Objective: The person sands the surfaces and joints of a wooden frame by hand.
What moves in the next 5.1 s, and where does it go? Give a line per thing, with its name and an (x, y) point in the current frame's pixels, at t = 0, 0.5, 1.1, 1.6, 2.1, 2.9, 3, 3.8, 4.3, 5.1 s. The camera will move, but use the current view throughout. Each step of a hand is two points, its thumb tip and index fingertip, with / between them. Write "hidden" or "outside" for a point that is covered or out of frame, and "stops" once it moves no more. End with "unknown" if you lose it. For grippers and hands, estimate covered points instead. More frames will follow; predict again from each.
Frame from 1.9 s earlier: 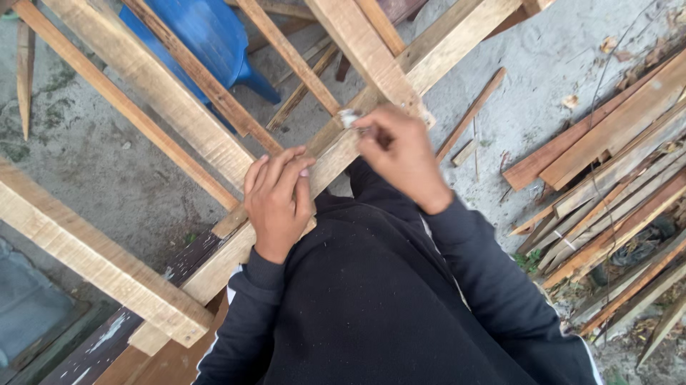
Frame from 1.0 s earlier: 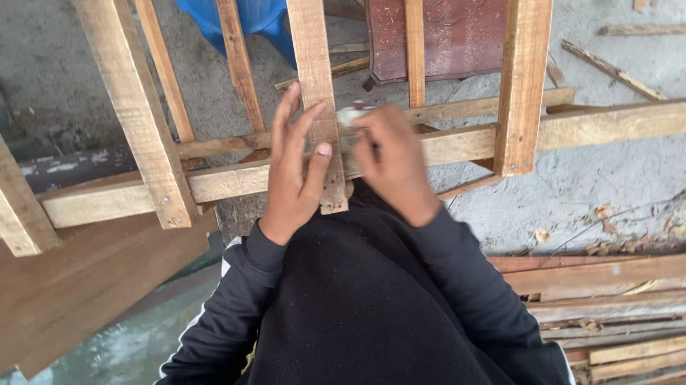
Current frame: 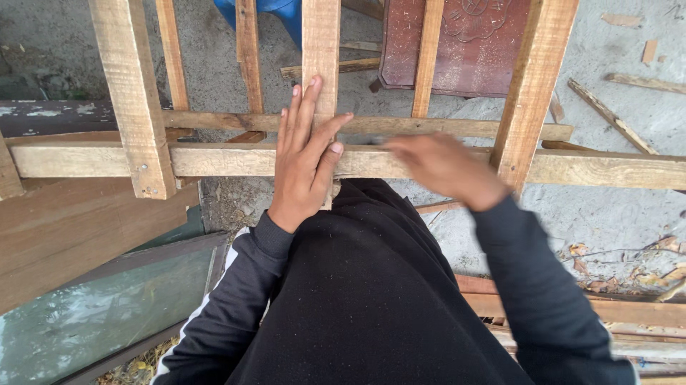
small maroon and white sandpaper piece: hidden hidden hidden hidden hidden (402, 141) (459, 156) (429, 183) (402, 185) (409, 184)
left hand: (338, 140)/(352, 116) (341, 132)/(363, 108) (355, 111)/(373, 110) (358, 109)/(375, 110) (354, 109)/(370, 113) (358, 113)/(372, 115) (361, 114)/(373, 120) (368, 118)/(377, 125) stops
right hand: (391, 152)/(381, 148) (405, 149)/(404, 147) (396, 142)/(389, 138) (404, 138)/(392, 141) (401, 138)/(396, 135) (410, 165)/(405, 155) (445, 169)/(454, 161) (429, 181)/(430, 178) (409, 185)/(410, 185) (408, 181)/(410, 182)

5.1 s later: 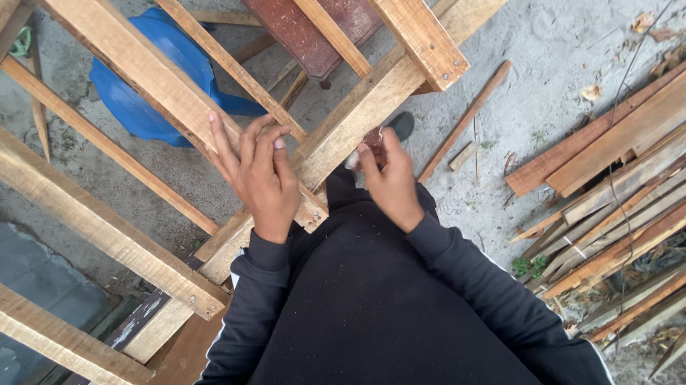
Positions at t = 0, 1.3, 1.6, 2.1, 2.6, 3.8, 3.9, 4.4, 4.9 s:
small maroon and white sandpaper piece: (366, 148) outside outside outside outside outside outside outside outside
left hand: (277, 138)/(291, 134) outside outside outside outside (430, 1)/outside outside (428, 2)/outside outside
right hand: (363, 146)/(365, 146) (478, 4)/outside outside outside outside outside (499, 6)/outside outside outside

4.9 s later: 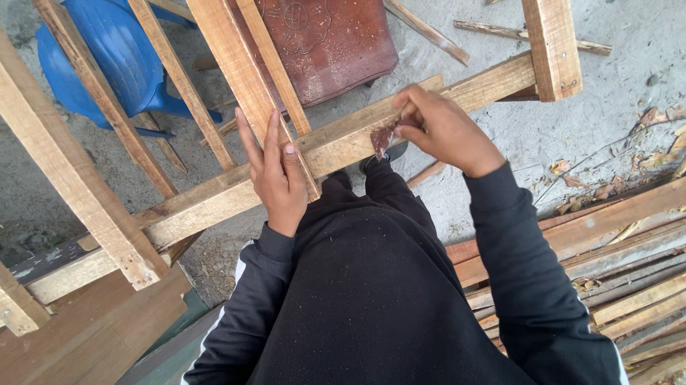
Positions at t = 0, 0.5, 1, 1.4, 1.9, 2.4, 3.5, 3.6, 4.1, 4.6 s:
small maroon and white sandpaper piece: (383, 137) (370, 143) (365, 115) (352, 125) (439, 91) (455, 84) (491, 111) (481, 115) (452, 127) (373, 167)
left hand: (287, 141)/(274, 109) (284, 143)/(272, 113) (284, 142)/(272, 111) (286, 144)/(271, 113) (334, 141)/(332, 136) (363, 152)/(358, 122) (405, 110)/(404, 105) (411, 115)/(407, 100) (352, 140)/(351, 137) (348, 138)/(349, 137)
right hand: (394, 133)/(395, 111) (345, 166)/(364, 107) (352, 156)/(349, 123) (345, 163)/(340, 130) (416, 125)/(424, 93) (434, 122)/(440, 90) (484, 118)/(486, 118) (465, 127)/(465, 125) (443, 132)/(441, 130) (374, 163)/(372, 163)

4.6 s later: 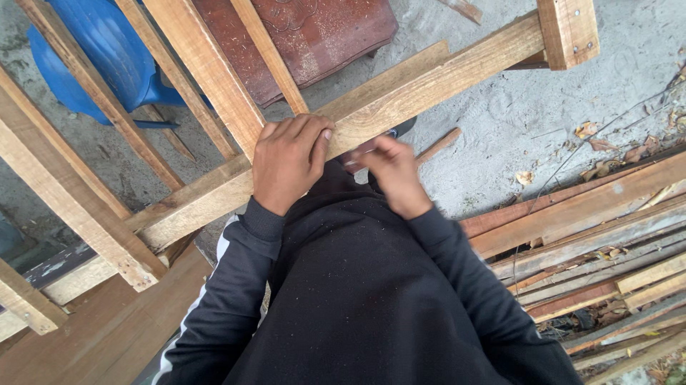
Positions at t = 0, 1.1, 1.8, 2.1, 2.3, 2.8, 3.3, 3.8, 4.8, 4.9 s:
small maroon and white sandpaper piece: (361, 156) (374, 107) (367, 99) (341, 112) (441, 59) (471, 49) (434, 61) (389, 82) (360, 93) (389, 68)
left hand: (326, 130)/(328, 128) (287, 120)/(292, 116) (284, 125)/(287, 121) (320, 123)/(321, 110) (392, 92)/(384, 72) (429, 61)/(417, 77) (398, 78)/(396, 77) (277, 111)/(256, 78) (249, 114)/(235, 79) (253, 114)/(238, 79)
right hand: (362, 152)/(359, 152) (369, 109)/(362, 94) (369, 101)/(376, 99) (340, 119)/(339, 117) (444, 60)/(450, 60) (477, 52)/(487, 52) (433, 58)/(463, 72) (391, 78)/(406, 88) (367, 87)/(394, 105) (388, 65)/(415, 86)

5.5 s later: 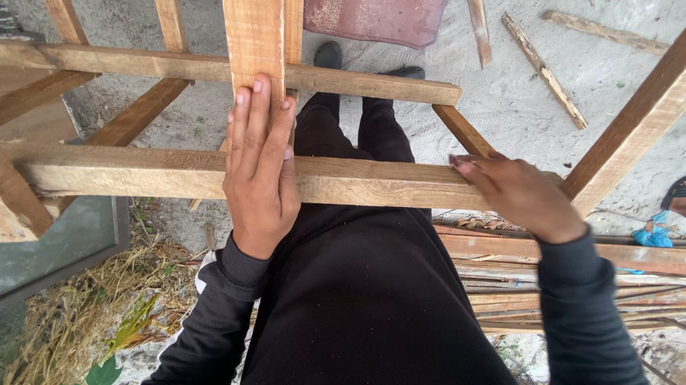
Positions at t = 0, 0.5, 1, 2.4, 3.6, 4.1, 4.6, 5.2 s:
small maroon and white sandpaper piece: (456, 160) (438, 162) (437, 162) (317, 168) hidden (408, 161) (423, 164) (479, 166)
left hand: (282, 144)/(289, 102) (281, 146)/(287, 100) (278, 146)/(284, 100) (287, 165)/(307, 129) (285, 155)/(300, 134) (290, 148)/(313, 124) (286, 143)/(310, 120) (286, 141)/(308, 117)
right hand: (460, 172)/(459, 171) (436, 171)/(428, 163) (442, 172)/(434, 166) (334, 192)/(326, 171) (405, 170)/(400, 168) (414, 169)/(403, 170) (439, 178)/(429, 169) (474, 170)/(473, 176)

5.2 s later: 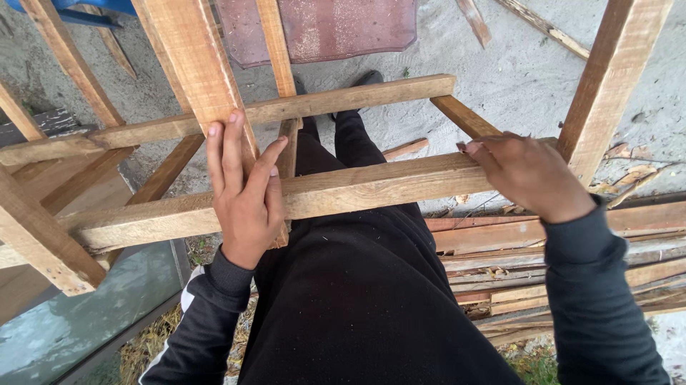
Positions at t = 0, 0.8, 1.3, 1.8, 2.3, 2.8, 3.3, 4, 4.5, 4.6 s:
small maroon and white sandpaper piece: (463, 148) (408, 159) (381, 162) (349, 167) (339, 185) (362, 172) (398, 172) (424, 162) (348, 173) (332, 175)
left hand: (268, 167)/(281, 142) (267, 167)/(280, 141) (271, 167)/(281, 139) (268, 168)/(280, 140) (271, 177)/(280, 156) (277, 169)/(285, 146) (289, 174)/(274, 128) (271, 162)/(270, 122) stops
right hand: (456, 153)/(463, 158) (412, 161)/(401, 163) (387, 176)/(372, 169) (362, 180)/(354, 172) (332, 189)/(329, 180) (376, 189)/(369, 176) (408, 181)/(395, 166) (425, 170)/(418, 160) (353, 174)/(377, 191) (333, 179)/(332, 173)

